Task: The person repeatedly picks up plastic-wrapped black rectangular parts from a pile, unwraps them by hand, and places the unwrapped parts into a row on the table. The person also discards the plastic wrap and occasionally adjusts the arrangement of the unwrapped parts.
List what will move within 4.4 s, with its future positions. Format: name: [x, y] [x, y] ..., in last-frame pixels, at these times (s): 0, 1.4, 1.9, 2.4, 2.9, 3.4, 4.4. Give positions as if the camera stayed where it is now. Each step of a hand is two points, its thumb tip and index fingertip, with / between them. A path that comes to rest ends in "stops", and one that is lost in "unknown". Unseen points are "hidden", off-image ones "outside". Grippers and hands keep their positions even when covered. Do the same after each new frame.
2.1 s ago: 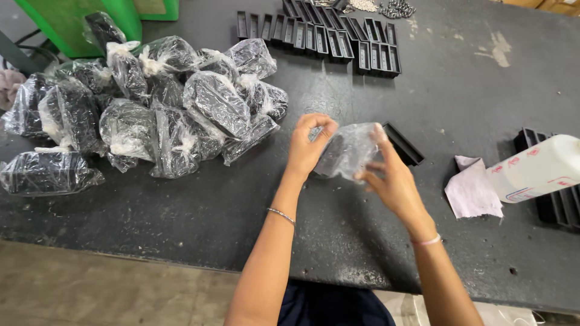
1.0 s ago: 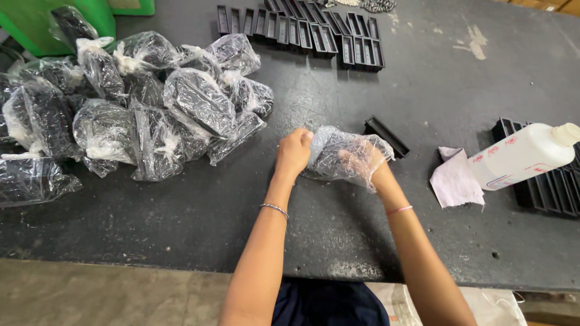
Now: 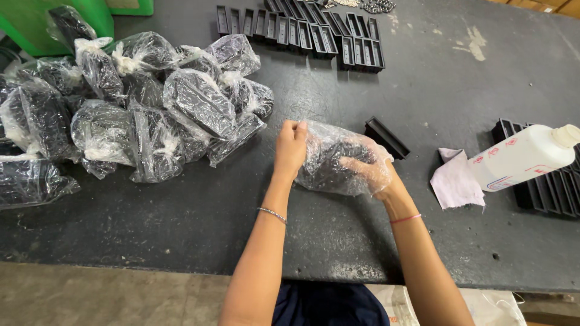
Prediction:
clear plastic bag: [343, 161] [315, 157] [320, 160] [358, 193] [490, 250] hidden hidden
black rectangular plastic tray: hidden [377, 168] [390, 181] [404, 197] stops
left hand: [303, 124]/[301, 129] [282, 113]/[277, 115] [283, 115]/[279, 116] [352, 142]/[348, 142] [450, 260]/[466, 243] [468, 209]/[464, 192] [392, 167]/[392, 161]
right hand: [343, 165]/[343, 142] [403, 185]/[406, 177] [418, 189]/[419, 186] [374, 223]/[375, 187] [493, 277]/[507, 254] outside [507, 258]/[503, 250]

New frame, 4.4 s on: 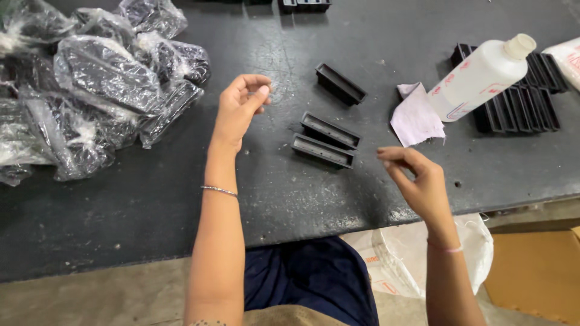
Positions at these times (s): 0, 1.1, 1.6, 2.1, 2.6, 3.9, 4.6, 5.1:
black rectangular plastic tray: [341, 84] [341, 84] [341, 84] [319, 74] [353, 52] [384, 47] stops
black rectangular plastic tray: [330, 130] [295, 119] [303, 81] [304, 80] [339, 56] [373, 49] stops
black rectangular plastic tray: [323, 152] [289, 135] [292, 90] [296, 89] [329, 61] [360, 51] stops
clear plastic bag: [109, 74] [109, 74] [109, 74] [109, 74] [109, 74] [109, 74] [291, 92] [290, 106]
left hand: [266, 88]/[268, 81] [195, 71]/[197, 67] [201, 73]/[201, 70] [203, 73]/[204, 68] [200, 70]/[201, 66] [154, 38]/[87, 27] [289, 56]/[288, 44] [304, 62]/[303, 55]
right hand: [388, 164]/[384, 156] [272, 129]/[273, 117] [284, 86]/[286, 82] [288, 86]/[292, 76] [319, 57]/[326, 47] [325, 65]/[323, 60] [323, 60]/[323, 43] [328, 66]/[335, 58]

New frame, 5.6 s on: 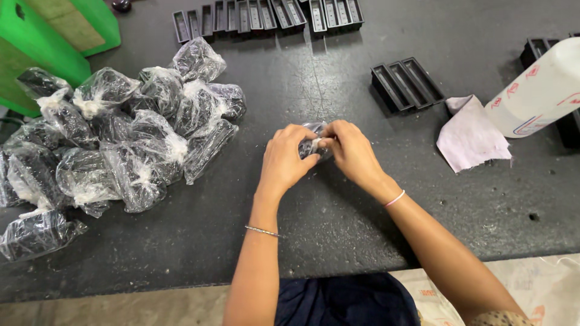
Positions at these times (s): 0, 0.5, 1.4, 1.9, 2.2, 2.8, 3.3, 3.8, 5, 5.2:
clear plastic bag: [314, 144] [309, 131] [312, 138] [305, 134] [306, 135] [306, 140] [304, 140] [303, 142] [309, 138] [309, 137]
left hand: [316, 156]/[312, 136] [303, 134]/[300, 125] [304, 142]/[301, 131] [298, 136]/[296, 127] [299, 138]/[298, 131] [293, 132]/[295, 129] [293, 135]/[287, 126] [283, 134]/[275, 133] [284, 132]/[280, 127] [281, 128]/[279, 126]
right hand: [323, 141]/[327, 135] [317, 136]/[311, 125] [321, 131]/[318, 128] [307, 138]/[306, 128] [309, 144]/[307, 133] [314, 147]/[313, 136] [317, 138]/[324, 134] [322, 138]/[327, 136] [332, 129]/[339, 130] [330, 134]/[335, 118]

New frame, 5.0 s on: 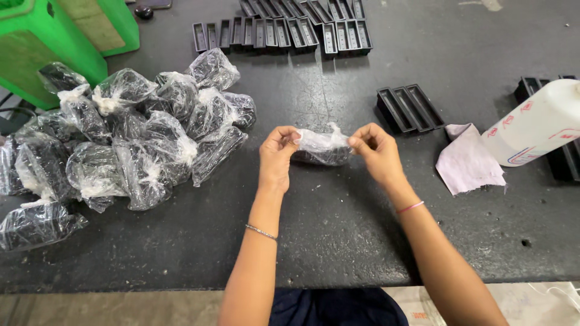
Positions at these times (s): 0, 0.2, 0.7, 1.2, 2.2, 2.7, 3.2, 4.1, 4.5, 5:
clear plastic bag: [323, 147] [323, 145] [327, 143] [336, 150] [320, 154] [332, 147] [343, 148] [330, 168] [324, 163] [317, 165]
left hand: [302, 137]/[299, 133] [300, 134]/[298, 132] [306, 134]/[303, 132] [321, 142]/[328, 132] [301, 136]/[295, 125] [326, 165]/[324, 157] [346, 162]/[345, 154] [308, 144]/[305, 149] [288, 136]/[288, 139] [284, 135]/[289, 138]
right hand: [348, 138]/[354, 140] [348, 142]/[353, 127] [358, 129]/[356, 129] [364, 144]/[370, 138] [351, 160]/[359, 142] [371, 130]/[372, 133] [351, 160]/[344, 149] [336, 164]/[334, 146] [337, 166]/[337, 138] [327, 172]/[324, 144]

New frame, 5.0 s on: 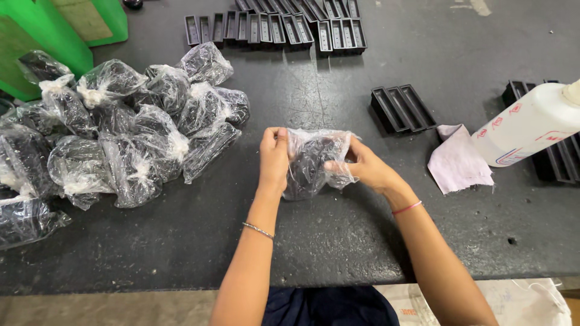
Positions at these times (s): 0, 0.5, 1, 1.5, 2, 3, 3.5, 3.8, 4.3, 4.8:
clear plastic bag: [316, 161] [321, 161] [292, 197] [297, 190] [243, 192] [316, 192] [297, 183] [294, 157] [307, 149] hidden
black rectangular plastic tray: hidden hidden [333, 149] [342, 136] [352, 129] stops
black rectangular plastic tray: hidden hidden [328, 132] [300, 132] [276, 106] [333, 137] stops
left hand: [283, 130]/[288, 133] [287, 127]/[283, 128] [286, 152]/[280, 118] [285, 145]/[280, 128] [273, 131]/[286, 124] [300, 142]/[297, 131] [283, 131]/[279, 120] [263, 126]/[262, 119] [298, 163]/[309, 144] [283, 152]/[287, 146]
right hand: [328, 167]/[325, 139] [323, 167]/[318, 145] [342, 140]/[345, 125] [343, 138]/[344, 126] [355, 148]/[363, 134] [339, 145]/[348, 136] [288, 196]/[295, 138] [319, 150]/[319, 137] [319, 171]/[301, 145] [455, 245]/[438, 221]

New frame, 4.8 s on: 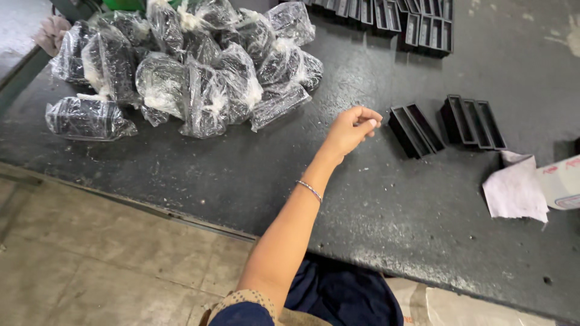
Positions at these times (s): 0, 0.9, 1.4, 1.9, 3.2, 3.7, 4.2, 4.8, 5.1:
black rectangular plastic tray: [424, 128] [424, 128] [424, 128] [444, 128] [423, 108] [428, 87] [463, 94] [463, 94] hidden
black rectangular plastic tray: [408, 132] [408, 132] [408, 132] [432, 139] [409, 104] [417, 81] [448, 94] [448, 94] hidden
knotted clear bag of black parts: [206, 101] [206, 101] [206, 101] [235, 97] [348, 104] [343, 101] [369, 113] [379, 113] [398, 103]
left hand: [373, 124]/[378, 120] [373, 107]/[375, 101] [296, 91]/[293, 75] [256, 129]/[243, 119] [367, 98]/[365, 89] [349, 86]/[349, 82] [381, 104]/[385, 100] [394, 109]/[396, 103] [397, 109]/[399, 102]

